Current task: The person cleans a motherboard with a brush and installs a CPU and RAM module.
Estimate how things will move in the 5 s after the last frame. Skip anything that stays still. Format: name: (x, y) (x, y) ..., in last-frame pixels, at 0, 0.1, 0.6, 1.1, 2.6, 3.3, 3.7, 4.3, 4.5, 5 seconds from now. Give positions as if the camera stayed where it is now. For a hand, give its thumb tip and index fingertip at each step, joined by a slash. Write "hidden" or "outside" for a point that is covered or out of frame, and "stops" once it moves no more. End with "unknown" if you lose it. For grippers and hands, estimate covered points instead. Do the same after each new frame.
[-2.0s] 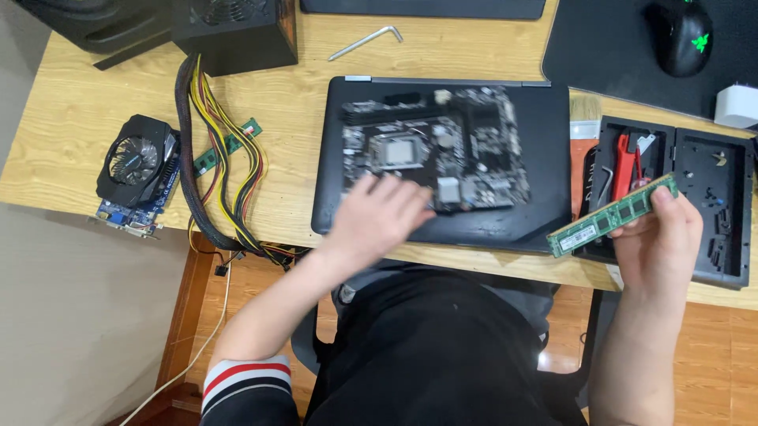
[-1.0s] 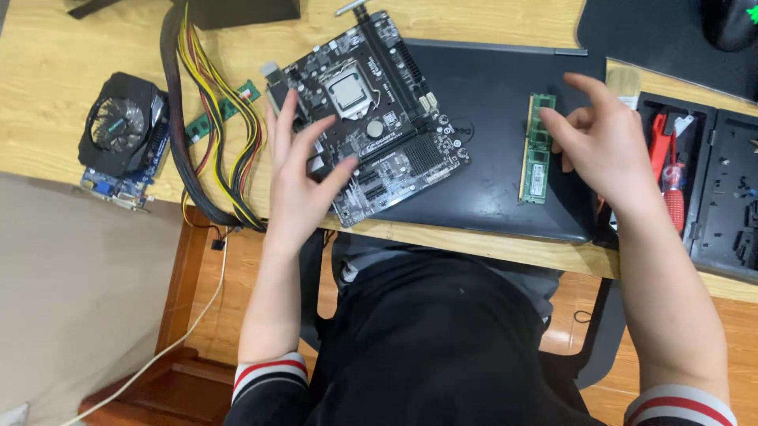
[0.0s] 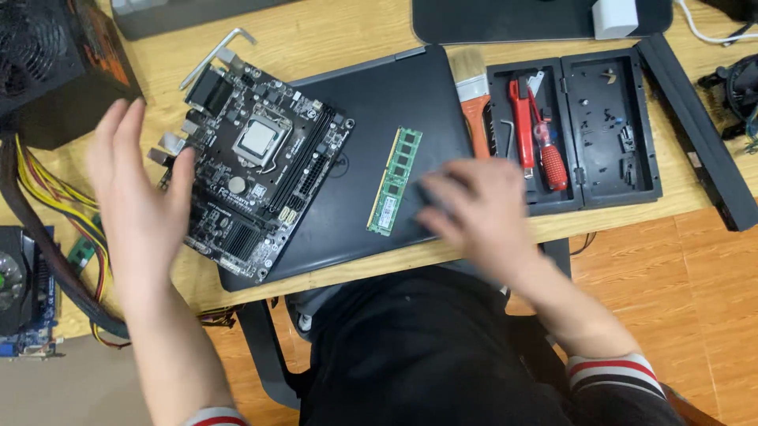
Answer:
green RAM stick: (394, 182) (394, 182) (394, 165) (393, 171) (388, 172) (380, 176) (380, 174) (382, 172) (384, 172) (388, 164)
red-handled screwdriver: (546, 142) (546, 142) (561, 116) (576, 130) (410, 203) (418, 189) (419, 206) (423, 212) (431, 208) (377, 268)
left hand: (188, 157)/(145, 111) (232, 189)/(204, 157) (367, 211)/(379, 176) (381, 212)/(383, 181) (375, 200)/(365, 172) (374, 196)/(373, 173) (373, 196)/(373, 173) (381, 199)/(375, 180) (379, 198)/(373, 174) (383, 201)/(378, 180)
right hand: (427, 211)/(431, 177) (489, 157)/(497, 141) (556, 127)/(570, 106) (573, 131)/(574, 107) (432, 158)/(422, 164) (416, 156)/(413, 159) (411, 165)/(408, 161) (414, 175)/(413, 173) (427, 172)/(422, 170) (414, 195)/(412, 182)

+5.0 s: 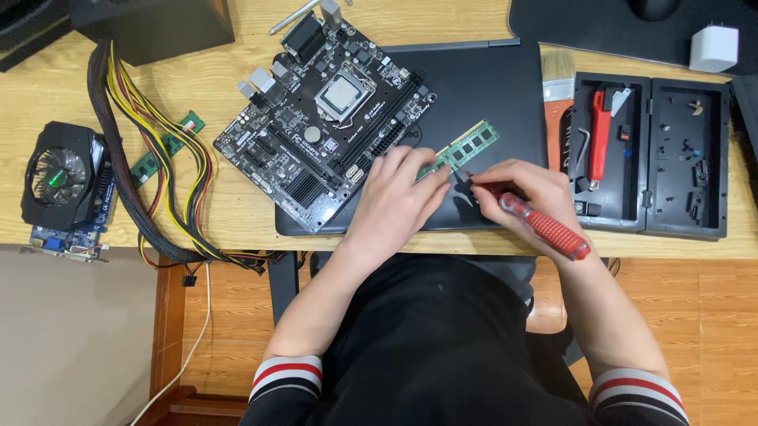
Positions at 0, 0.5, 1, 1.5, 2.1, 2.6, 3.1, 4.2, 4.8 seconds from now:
red-handled screwdriver: (531, 218) (518, 221) (514, 216) (513, 218) (512, 218) (511, 216) (511, 218) (541, 210) (536, 208)

